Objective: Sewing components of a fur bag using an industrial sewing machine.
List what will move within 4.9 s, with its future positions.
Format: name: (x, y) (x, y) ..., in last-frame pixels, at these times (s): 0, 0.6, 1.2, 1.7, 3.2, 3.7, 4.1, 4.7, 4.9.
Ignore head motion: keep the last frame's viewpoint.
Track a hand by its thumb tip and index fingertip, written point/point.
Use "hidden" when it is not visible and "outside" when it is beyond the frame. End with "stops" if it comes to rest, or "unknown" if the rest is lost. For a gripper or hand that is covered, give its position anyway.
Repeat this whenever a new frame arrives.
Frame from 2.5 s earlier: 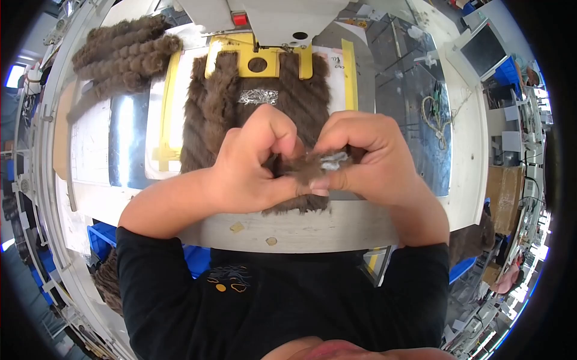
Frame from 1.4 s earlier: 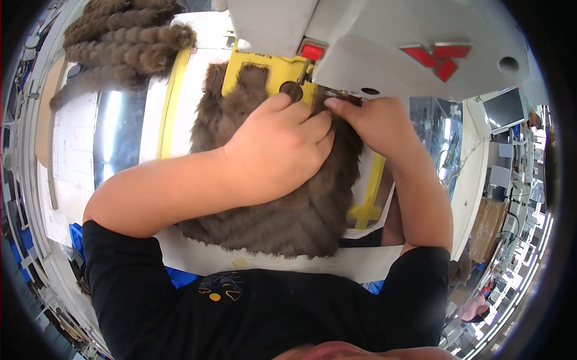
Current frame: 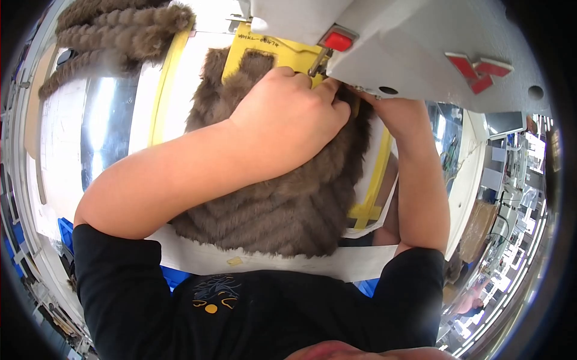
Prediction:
twisted brown fur handle strap: (270, 178) (272, 176) (273, 174) (281, 183) (278, 184) (271, 188) (267, 221) (255, 215) (255, 215)
left hand: (312, 119)/(321, 109) (310, 119)/(320, 108) (308, 116)/(321, 105) (308, 114)/(321, 104) (309, 113)/(319, 105) (303, 173)/(321, 156) (307, 163)/(331, 151) (312, 64)/(290, 31) (324, 66)/(310, 29)
right hand: (349, 83)/(353, 64) (358, 87)/(362, 70) (369, 98)/(368, 87) (349, 85)/(354, 83) (359, 85)/(362, 83) (356, 82)/(355, 72) (331, 83)/(340, 76) (353, 81)/(353, 61) (356, 78)/(359, 67)

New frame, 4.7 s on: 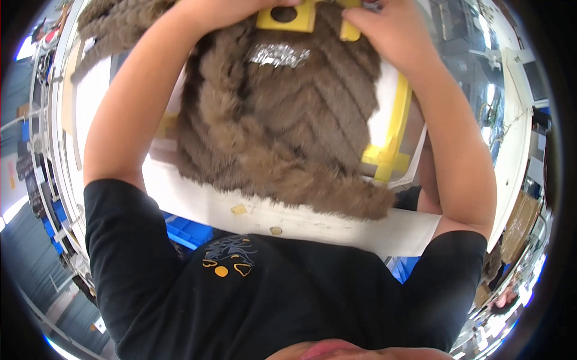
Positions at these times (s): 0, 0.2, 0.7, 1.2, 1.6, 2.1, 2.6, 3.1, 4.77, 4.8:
left hand: (305, 0)/outside outside outside outside outside outside outside outside outside outside
right hand: (352, 9)/outside (354, 5)/outside (351, 2)/(365, 4) (347, 3)/outside (355, 1)/(370, 2) outside (346, 6)/(360, 1) (352, 6)/(361, 0) (359, 7)/outside (360, 8)/outside

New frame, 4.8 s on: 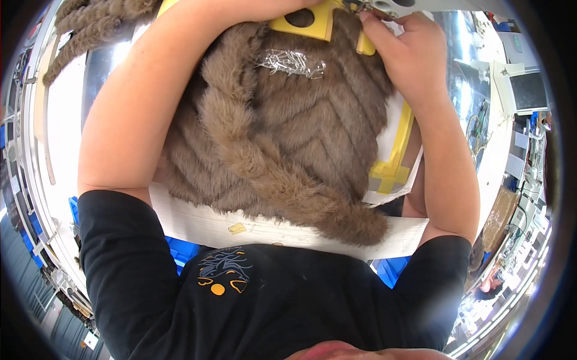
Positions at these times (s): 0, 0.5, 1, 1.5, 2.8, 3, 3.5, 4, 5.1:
twisted brown fur handle strap: (252, 166) (252, 166) (252, 166) (252, 166) (314, 114) (326, 138) (297, 146) (299, 128) (273, 118)
left hand: outside outside outside outside (334, 136)/(360, 86) (360, 186)/(395, 145) (333, 171)/(375, 144) (354, 178)/(364, 149) (309, 83)/(336, 55)
right hand: (370, 17)/(368, 6) (363, 20)/(367, 11) (381, 33)/(380, 25) (377, 17)/(390, 23) (425, 207)/(472, 108) (424, 255)/(498, 209) (403, 261)/(464, 266) (428, 196)/(457, 162) (347, 31)/(356, 16)

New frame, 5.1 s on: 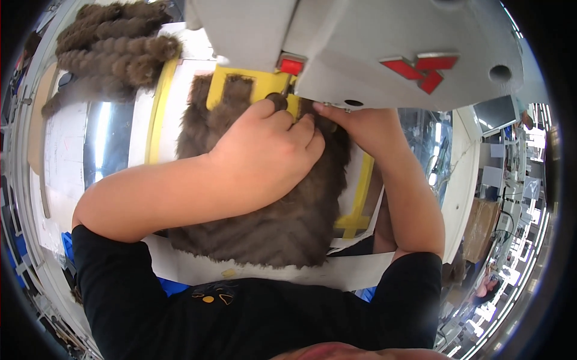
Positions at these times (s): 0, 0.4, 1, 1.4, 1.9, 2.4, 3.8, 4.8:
brown fur bag panel with silver logo: (263, 193) (263, 193) (263, 193) (263, 193) (272, 186) (275, 186) (273, 189) (259, 198)
twisted brown fur handle strap: (257, 180) (262, 194) (256, 196) (262, 194) (258, 194) (254, 196) (260, 194) (268, 193)
left hand: (286, 156)/(309, 131) (289, 136)/(305, 115) (285, 131)/(304, 112) (284, 133)/(299, 119) (284, 133)/(306, 115) (284, 137)/(302, 119) (286, 136)/(300, 120) (286, 151)/(303, 128)
right hand: (318, 107)/(327, 91) (324, 100)/(325, 84) (338, 94)/(334, 82) (335, 99)/(334, 87) (341, 137)/(323, 119) (334, 136)/(325, 127) (345, 130)/(323, 116) (353, 123)/(338, 114)

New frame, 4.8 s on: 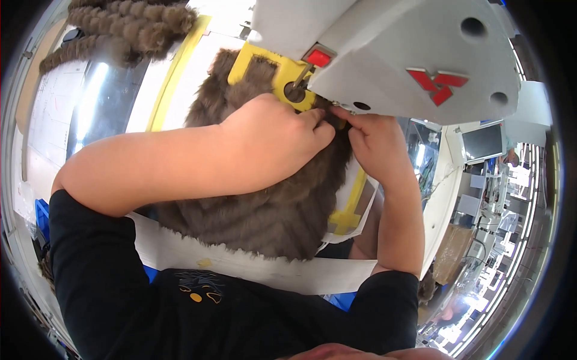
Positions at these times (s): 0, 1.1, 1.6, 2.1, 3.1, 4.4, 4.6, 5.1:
brown fur bag panel with silver logo: (261, 184) (259, 172) (253, 173) (252, 174) (256, 177) (310, 185) (294, 196) (330, 210)
twisted brown fur handle strap: (261, 184) (263, 163) (261, 165) (266, 171) (258, 181) (320, 195) (309, 215) (321, 240)
left hand: (290, 144)/(310, 125) (280, 128)/(303, 106) (283, 117)/(301, 102) (272, 119)/(304, 106) (249, 165)/(300, 126) (292, 204)/(296, 186) (282, 209)/(290, 203) (257, 259)/(277, 232)
right hand: (354, 129)/(341, 119) (355, 119)/(347, 108) (345, 134)/(324, 112) (340, 135)/(323, 119) (320, 150)/(310, 142) (370, 180)/(384, 158) (356, 186)/(355, 166) (392, 231)/(403, 216)

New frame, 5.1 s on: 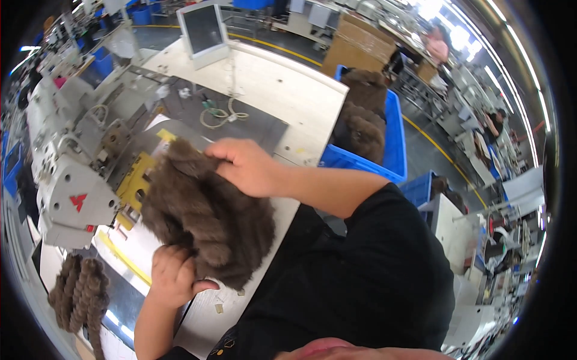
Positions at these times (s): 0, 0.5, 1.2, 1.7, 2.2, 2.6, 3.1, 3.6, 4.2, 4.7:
brown fur bag panel with silver logo: (207, 214) (365, 102) (359, 133) hidden hidden hidden hidden hidden hidden hidden
twisted brown fur handle strap: (203, 238) (363, 114) hidden hidden hidden hidden hidden hidden hidden hidden
left hand: (219, 284)/(194, 266) (208, 258)/(187, 233) (222, 236)/(208, 218) (236, 212)/(225, 202) (241, 214)/(231, 202) (238, 214)/(228, 202) (239, 214)/(230, 200) stops
right hand: (219, 168)/(207, 157) (397, 78)/(392, 66) (333, 74)/(336, 67) (59, 90)/(66, 84) (47, 86)/(50, 82) (48, 63)/(50, 64) (45, 66)/(48, 71) (58, 95)/(61, 92) (53, 95)/(55, 89) (51, 104)/(53, 96)

